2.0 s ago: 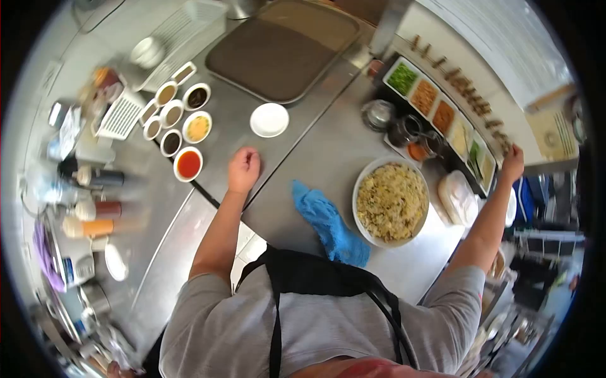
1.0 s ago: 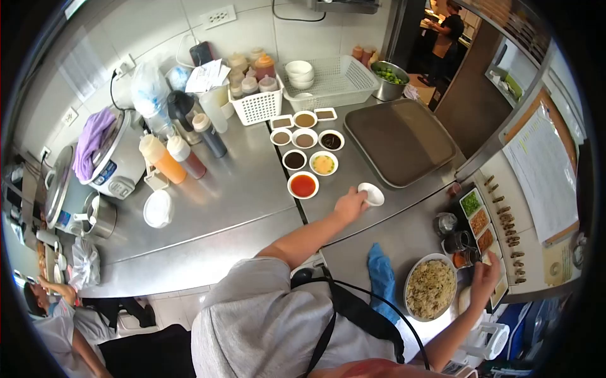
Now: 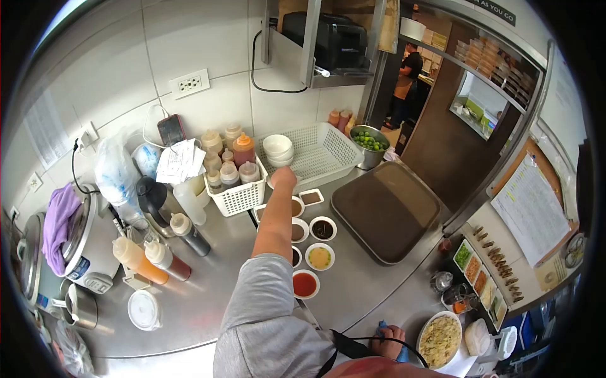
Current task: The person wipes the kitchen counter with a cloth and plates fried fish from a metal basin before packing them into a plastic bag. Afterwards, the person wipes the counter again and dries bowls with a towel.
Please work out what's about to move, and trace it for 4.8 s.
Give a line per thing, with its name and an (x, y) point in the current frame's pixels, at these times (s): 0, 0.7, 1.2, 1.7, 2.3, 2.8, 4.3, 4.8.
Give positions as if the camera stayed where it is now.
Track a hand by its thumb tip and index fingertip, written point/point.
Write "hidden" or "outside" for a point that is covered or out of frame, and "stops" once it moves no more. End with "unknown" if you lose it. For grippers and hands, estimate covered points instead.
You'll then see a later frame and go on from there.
white ceramic bowl: (277, 146) (277, 146) (277, 146) (277, 146) (277, 146) (274, 147) (278, 144) (284, 124)
white ceramic bowl: hidden hidden hidden hidden hidden hidden (289, 147) (300, 127)
white ceramic bowl: hidden hidden hidden hidden hidden hidden (295, 150) (309, 128)
left hand: (290, 175)/(289, 174) outside/(205, 9) outside unknown

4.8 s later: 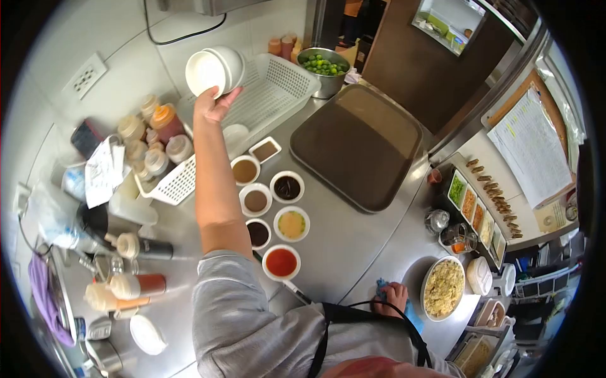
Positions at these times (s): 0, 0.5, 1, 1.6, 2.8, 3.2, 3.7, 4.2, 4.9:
blue cleaning cloth: (383, 288) (382, 288) (381, 291) (400, 310) (400, 310) (394, 302) (389, 301) (422, 238) (419, 180)
white ceramic bowl: (205, 74) (191, 265) outside outside outside stops
white ceramic bowl: (227, 70) (209, 246) outside outside hidden hidden hidden hidden hidden
white ceramic bowl: (239, 68) (218, 241) (188, 376) outside hidden hidden hidden hidden hidden
left hand: (217, 88)/(221, 83) (202, 283)/(203, 261) outside outside (157, 375)/(147, 367) (188, 357)/(174, 346) (209, 352)/(188, 342) (233, 358)/(215, 346) (284, 332)/(266, 322)
right hand: (379, 299)/(385, 290) (376, 299)/(382, 294) (378, 298)/(384, 290) (169, 376)/(161, 371) (367, 344)/(378, 332) (393, 322)/(397, 313) (404, 291)/(413, 282) (420, 252)/(423, 241) (414, 187)/(417, 180)

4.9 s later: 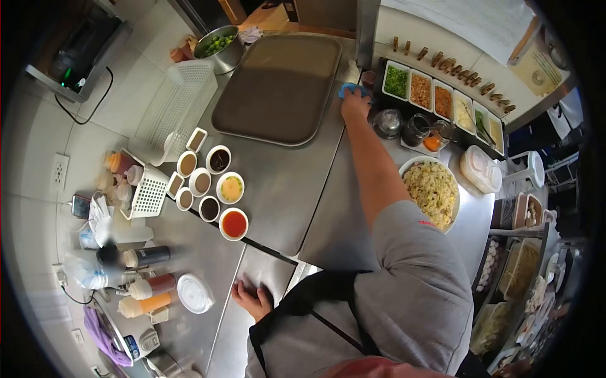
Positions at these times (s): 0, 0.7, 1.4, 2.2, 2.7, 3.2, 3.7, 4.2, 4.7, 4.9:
blue cleaning cloth: (351, 91) (353, 229) (392, 266) (481, 201) (480, 188) (466, 208) (448, 240) (456, 279) (472, 205) (470, 192)
oblong lidded plastic container: (481, 169) (481, 169) (481, 169) (481, 169) (475, 165) (467, 167) stops
left hand: (259, 288)/(240, 282) (260, 296)/(245, 287) (262, 298)/(251, 289) (346, 281)/(341, 271) (361, 272)/(357, 260) (412, 251)/(407, 229) (391, 290)/(391, 286) (330, 297)/(331, 289) (329, 299)/(330, 296) (318, 313)/(315, 309)
right hand: (346, 100)/(348, 92) (364, 244)/(352, 237) (395, 284)/(389, 273) (487, 209)/(489, 196) (489, 193)/(496, 179) (470, 222)/(468, 210) (453, 254)/(448, 244) (463, 287)/(462, 287) (480, 214)/(476, 205) (477, 196)/(474, 185)

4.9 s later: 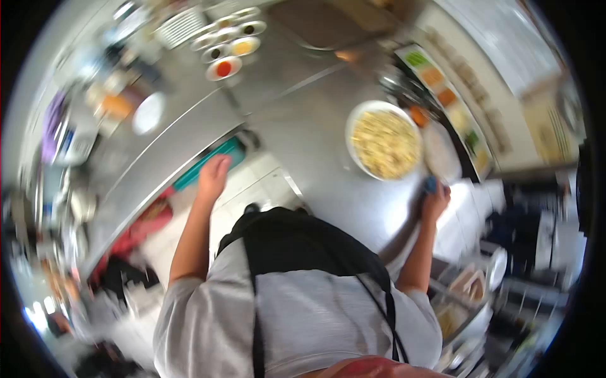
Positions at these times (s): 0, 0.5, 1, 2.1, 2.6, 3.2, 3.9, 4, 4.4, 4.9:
blue cleaning cloth: (431, 185) (416, 196) (176, 154) (96, 228) (132, 159) (111, 142) stops
purple towel: (52, 128) (52, 128) (52, 128) (52, 128) (52, 128) (52, 128) (48, 120) (63, 123) (110, 181) (110, 198)
white ceramic bowl: (80, 206) (80, 206) (80, 206) (80, 206) (80, 207) (82, 187) (69, 196) (74, 192) (72, 194) (78, 204)
white ceramic bowl: hidden hidden (82, 207) (82, 207) (83, 202) (87, 191) hidden hidden hidden (58, 202)
white ceramic bowl: hidden hidden (86, 206) (86, 206) (87, 200) (89, 191) hidden hidden hidden hidden
left hand: (228, 161)/(229, 160) (179, 174)/(181, 175) (105, 199)/(105, 196) (87, 235)/(92, 232) (79, 215)/(85, 214) (81, 197)/(87, 196) (74, 207)/(68, 200) (81, 202)/(77, 196) (79, 198)/(79, 197) (70, 193)/(76, 190)
right hand: (435, 191)/(438, 178) (416, 200)/(418, 189) (179, 157)/(174, 143) (99, 220)/(96, 225) (137, 163)/(131, 164) (68, 134)/(74, 129) (20, 130)/(22, 124) (26, 132)/(23, 132) (75, 183)/(84, 177) (74, 196)/(79, 191)

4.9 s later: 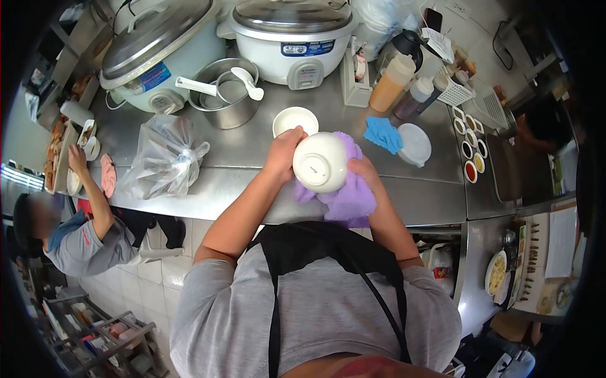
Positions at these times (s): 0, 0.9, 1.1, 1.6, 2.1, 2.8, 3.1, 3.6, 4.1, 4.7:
purple towel: (345, 189) (352, 183) (366, 169) (394, 162) (386, 174) (351, 182) (327, 173) (347, 188) (340, 194) (369, 180)
white ceramic bowl: (321, 163) (257, 147) (243, 140) (266, 114) (293, 103) stops
white ceramic bowl: (294, 123) (294, 123) (294, 123) (294, 123) (316, 122) (342, 144) (345, 138) (331, 145) (335, 138) (284, 99)
left hand: (299, 125)/(308, 132) (238, 144)/(264, 137) (228, 135)/(242, 135) (265, 128)/(260, 138) (328, 146)/(321, 144) (315, 114)/(323, 115) (317, 121)/(328, 121) (314, 146)/(321, 124) (313, 140)/(316, 124) (278, 106)/(258, 101)
right hand: (349, 158)/(333, 148) (391, 172)/(367, 148) (427, 161)/(404, 129) (459, 166)/(448, 140) (440, 165)/(422, 145) (369, 139)/(346, 132) (303, 179)/(319, 141) (350, 194)/(337, 166) (346, 153)/(336, 148) (397, 158)/(381, 150)

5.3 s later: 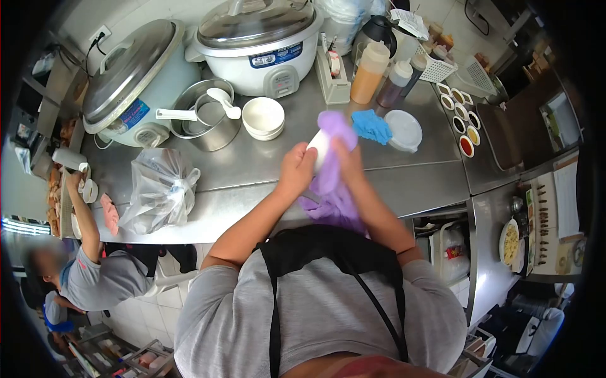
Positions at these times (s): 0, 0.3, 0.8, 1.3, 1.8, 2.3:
purple towel: (333, 175) (331, 188) (307, 202) (344, 158) (353, 158) (305, 151)
white ceramic bowl: (319, 150) (308, 159) (304, 171) (286, 118) (257, 107) (257, 107)
left hand: (312, 151)/(315, 158) (281, 131)/(288, 128) (307, 147)/(311, 146) (290, 137)/(278, 131) (278, 128)/(260, 121) (263, 129)/(267, 126)
right hand: (332, 142)/(330, 129) (342, 145)/(320, 145) (294, 203)/(298, 168) (361, 139)/(356, 130) (387, 146)/(369, 129) (358, 125)/(351, 117)

